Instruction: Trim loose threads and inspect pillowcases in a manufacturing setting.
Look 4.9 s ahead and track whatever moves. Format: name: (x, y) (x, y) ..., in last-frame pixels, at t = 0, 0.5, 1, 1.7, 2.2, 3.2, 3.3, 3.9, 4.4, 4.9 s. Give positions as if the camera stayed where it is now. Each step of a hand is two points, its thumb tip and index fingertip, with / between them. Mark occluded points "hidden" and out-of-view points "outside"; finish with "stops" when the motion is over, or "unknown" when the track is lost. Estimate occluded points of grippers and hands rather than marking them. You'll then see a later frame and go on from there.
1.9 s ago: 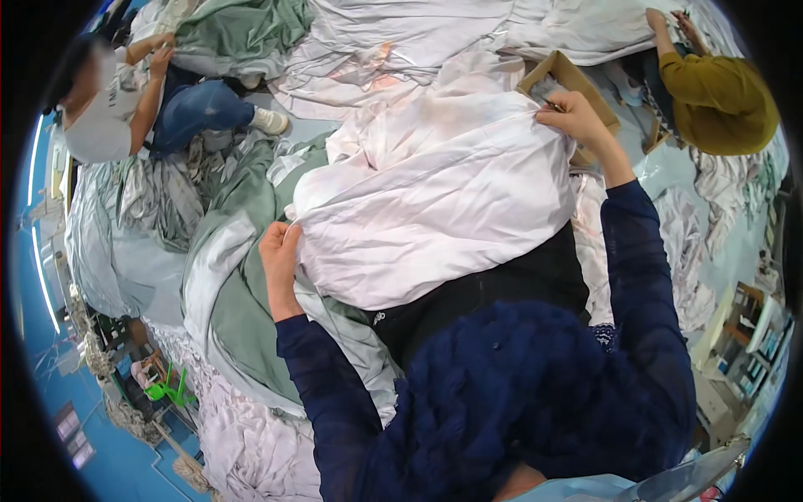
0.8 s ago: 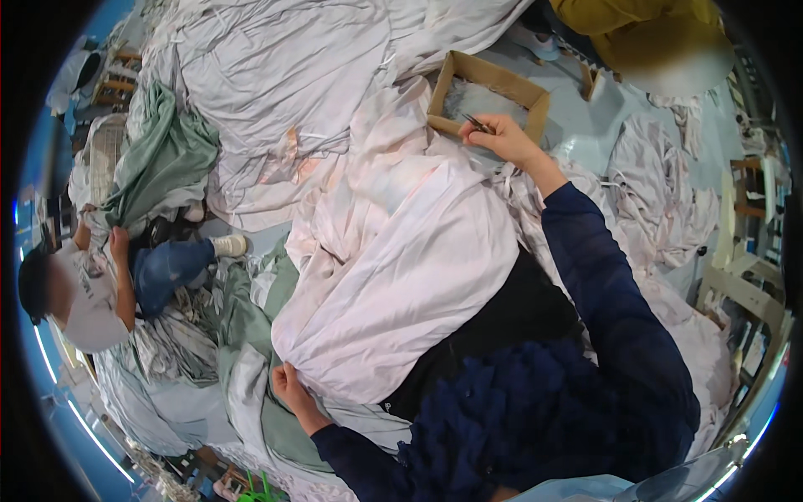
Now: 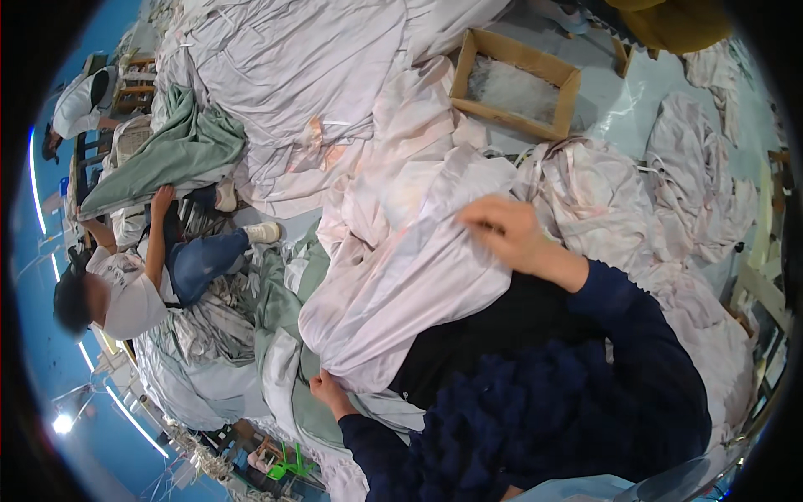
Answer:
pale pink patterned pillowcase: (395, 251) (401, 252) (404, 255) (406, 253) (403, 247) (370, 282) stops
black thread snips: (486, 226) (465, 178) (448, 178) (453, 167) (465, 163) (480, 186) (482, 194) (467, 228) stops
left hand: (322, 370)/(326, 379) (327, 374)/(329, 384) (331, 369)/(332, 377) (332, 368)/(333, 378) (311, 363)/(309, 368) (440, 230)/(442, 224) (440, 229)/(441, 222) (441, 226)/(443, 219) stops
right hand: (483, 228)/(464, 216) (454, 195)/(449, 179) (444, 190)/(450, 188) (452, 177)/(437, 168) (450, 181)/(451, 177) (462, 197)/(458, 184) (470, 204)/(462, 181) (463, 233)/(456, 216) stops

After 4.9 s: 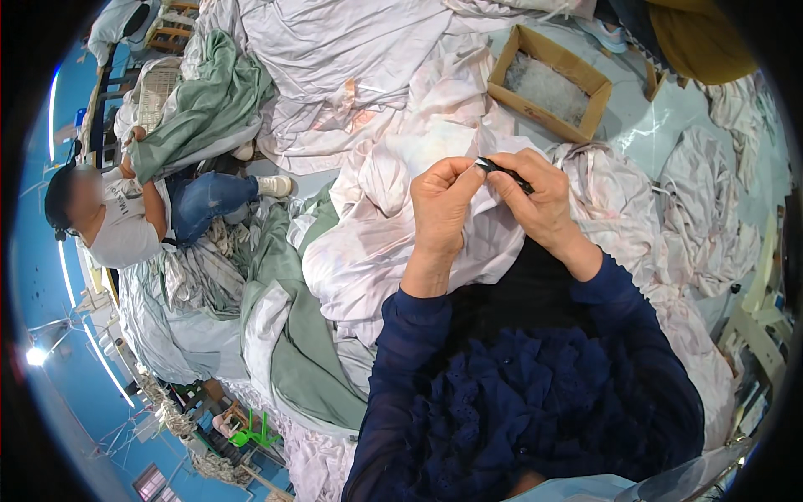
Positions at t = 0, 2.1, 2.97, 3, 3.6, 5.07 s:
pale pink patterned pillowcase: (397, 213) (434, 205) (375, 251) (375, 249) (369, 264) (400, 236)
black thread snips: (504, 173) (512, 210) (443, 163) (425, 182) (381, 209) hidden
left hand: (479, 169)/(481, 166) (407, 256)/(408, 252) (332, 296)/(317, 290) (334, 292)/(320, 286) (335, 303)/(329, 292) (325, 343)/(325, 342)
right hand: (496, 177)/(493, 160) (496, 237)/(493, 191) (441, 152)/(430, 142) (423, 177)/(413, 171) (380, 235)/(381, 224) (578, 41)/(577, 41)

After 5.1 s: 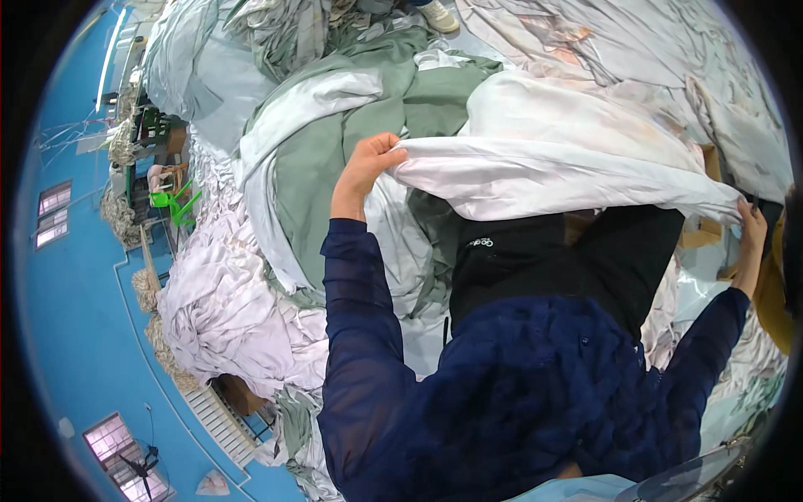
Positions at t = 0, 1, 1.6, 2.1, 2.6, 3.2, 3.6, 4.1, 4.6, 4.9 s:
pale pink patterned pillowcase: (565, 151) (562, 141) (556, 129) (560, 145) (568, 142) (591, 138) (582, 129) (636, 73) (655, 97) (667, 111)
black thread snips: hidden hidden (542, 149) (746, 194) (686, 182) (518, 173) (539, 143) hidden (738, 85) (758, 126)
left hand: (406, 155)/(404, 155) (445, 189)/(445, 194) (461, 186)/(462, 190) (444, 186)/(445, 187) (470, 187)/(467, 191) (462, 202)/(458, 188) (432, 181)/(426, 172) (405, 141)/(403, 145) (417, 121)/(414, 125) (407, 161)/(410, 158)
right hand: (741, 202)/(740, 201) (705, 65)/(712, 61) (540, 148)/(542, 143) (741, 185)/(741, 190) (666, 163)/(667, 141) (510, 207)/(502, 188) (540, 155)/(544, 149) unknown

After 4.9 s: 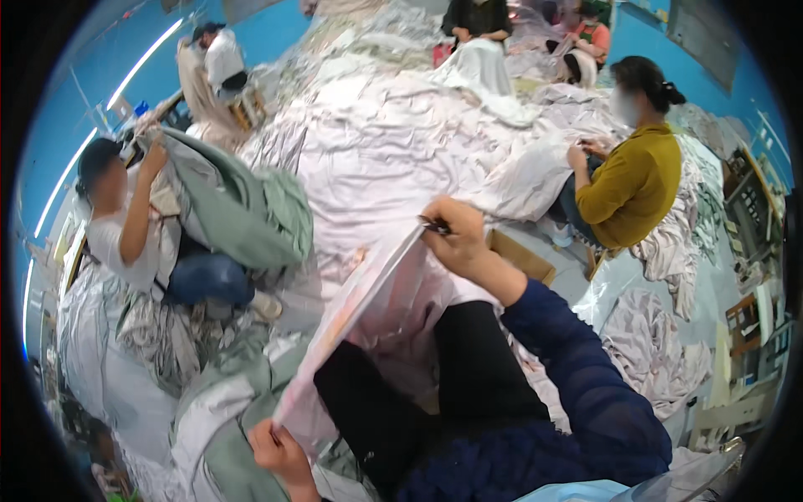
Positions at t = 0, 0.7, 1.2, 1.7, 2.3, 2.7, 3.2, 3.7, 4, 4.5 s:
pale pink patterned pillowcase: (376, 301) (389, 352) (385, 351) (379, 360) (383, 331) (379, 332) (377, 331) (371, 335) (363, 344) (345, 348)
black thread snips: (435, 226) (507, 275) (511, 271) (521, 252) (507, 190) (485, 198) (464, 201) (456, 208) (440, 223) (344, 385)
left hand: (279, 429)/(278, 427) (336, 433)/(336, 431) (325, 439)/(323, 435) (326, 447)/(323, 445) (316, 420)/(311, 417) (315, 417)/(309, 414) (311, 416)/(307, 413) (310, 418)/(306, 417) (310, 412)/(306, 408) (317, 398)/(316, 391)
right hand: (424, 230)/(425, 222) (504, 275)/(496, 270) (506, 270)/(502, 264) (508, 256)/(511, 258) (506, 200)/(502, 198) (481, 207)/(475, 205) (464, 214)/(462, 212) (454, 218)/(453, 215) (436, 232)/(435, 227) (343, 399)/(330, 386)

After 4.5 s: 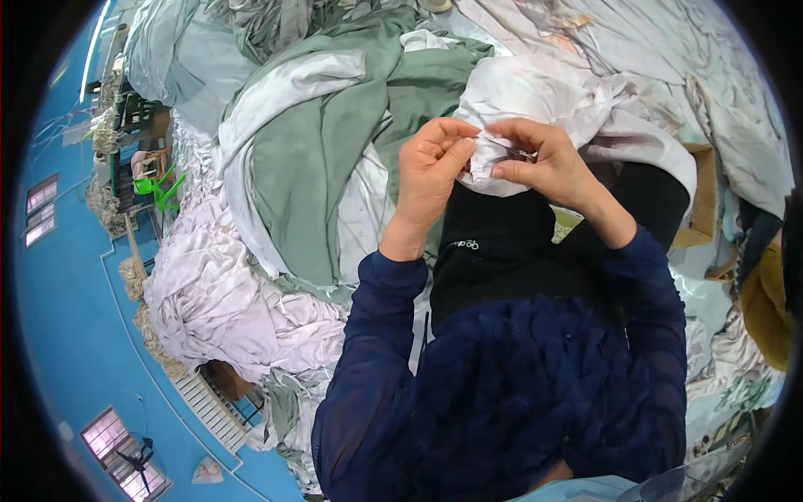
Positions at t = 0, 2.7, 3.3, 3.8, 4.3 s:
pale pink patterned pillowcase: (558, 110) (573, 162) (593, 164) (623, 178) (603, 146)
black thread snips: (517, 151) hidden (663, 265) hidden hidden
left hand: (468, 142)/(473, 131) (411, 127)/(414, 132) (521, 185)/(533, 171) (386, 60)/(384, 50) (380, 48)/(383, 41)

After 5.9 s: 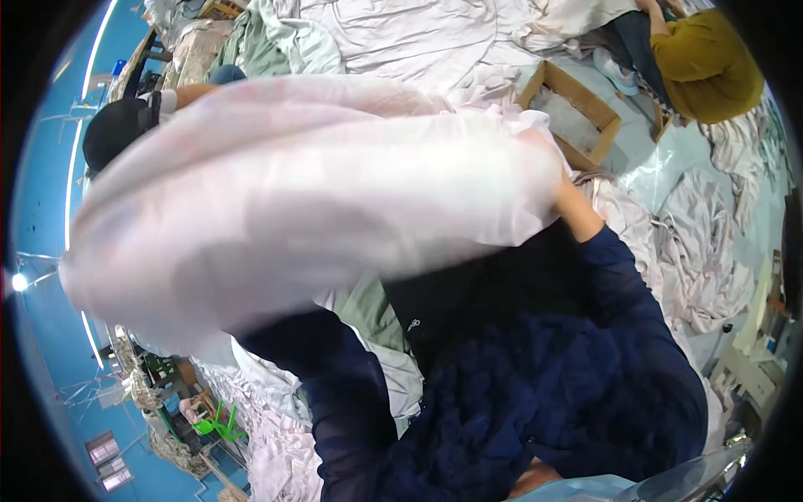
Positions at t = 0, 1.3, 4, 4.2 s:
pale pink patterned pillowcase: (326, 188) (375, 109) (401, 75) (401, 75)
black thread snips: hidden hidden (596, 158) (495, 91)
left hand: (333, 223)/(312, 198) (384, 124)/(363, 91) (461, 160)/(456, 154) (436, 149)/(435, 148)
right hand: (508, 169)/(507, 147) (548, 185)/(539, 173) (596, 161)/(596, 159) (485, 97)/(489, 104)

